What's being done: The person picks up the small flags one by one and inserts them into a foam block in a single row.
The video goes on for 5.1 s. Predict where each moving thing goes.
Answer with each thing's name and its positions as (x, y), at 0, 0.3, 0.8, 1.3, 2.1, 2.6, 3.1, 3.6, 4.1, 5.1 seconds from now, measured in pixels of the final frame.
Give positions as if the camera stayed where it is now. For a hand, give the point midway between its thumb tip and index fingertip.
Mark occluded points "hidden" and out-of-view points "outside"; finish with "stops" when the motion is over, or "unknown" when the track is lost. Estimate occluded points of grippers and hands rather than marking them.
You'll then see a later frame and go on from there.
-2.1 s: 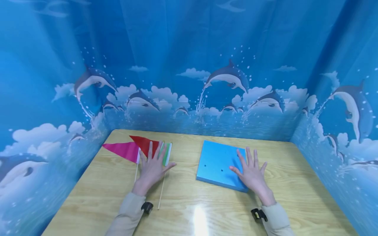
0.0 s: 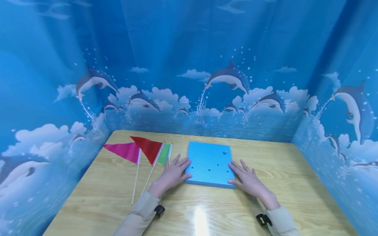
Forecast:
small green flag: (167, 159) (167, 159) (167, 159) (167, 159) (169, 161) (169, 157) (175, 148) (191, 136) (211, 131) (226, 136)

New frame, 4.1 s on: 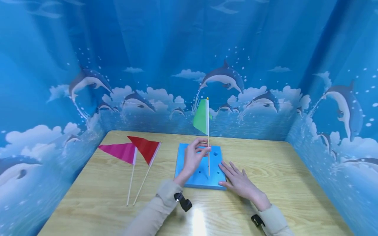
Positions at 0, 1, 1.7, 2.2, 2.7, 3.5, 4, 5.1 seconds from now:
small green flag: (207, 130) (221, 135) (223, 138) stops
left hand: (210, 145) (221, 150) (222, 152) (222, 153) (213, 148) (165, 143) (148, 158) (147, 172)

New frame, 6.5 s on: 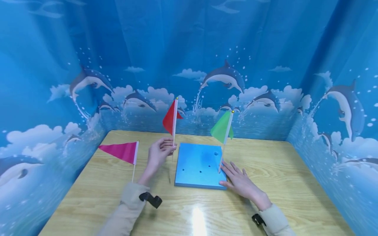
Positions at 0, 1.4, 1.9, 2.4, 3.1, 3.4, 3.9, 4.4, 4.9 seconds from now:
small red flag: (173, 130) (202, 136) stops
left hand: (174, 144) (204, 149) (204, 151) (205, 151) (179, 145) (157, 144) (134, 159) (133, 172) (131, 173)

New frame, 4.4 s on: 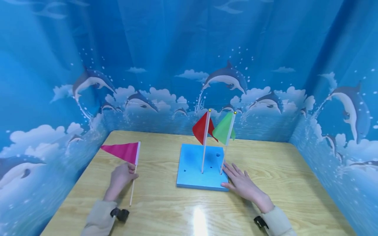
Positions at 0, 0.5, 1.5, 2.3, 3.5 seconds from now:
small pink flag: (135, 161) (140, 158) (149, 140) (174, 130) (181, 134)
left hand: (135, 172) (133, 173) (146, 156) (176, 143) (184, 146)

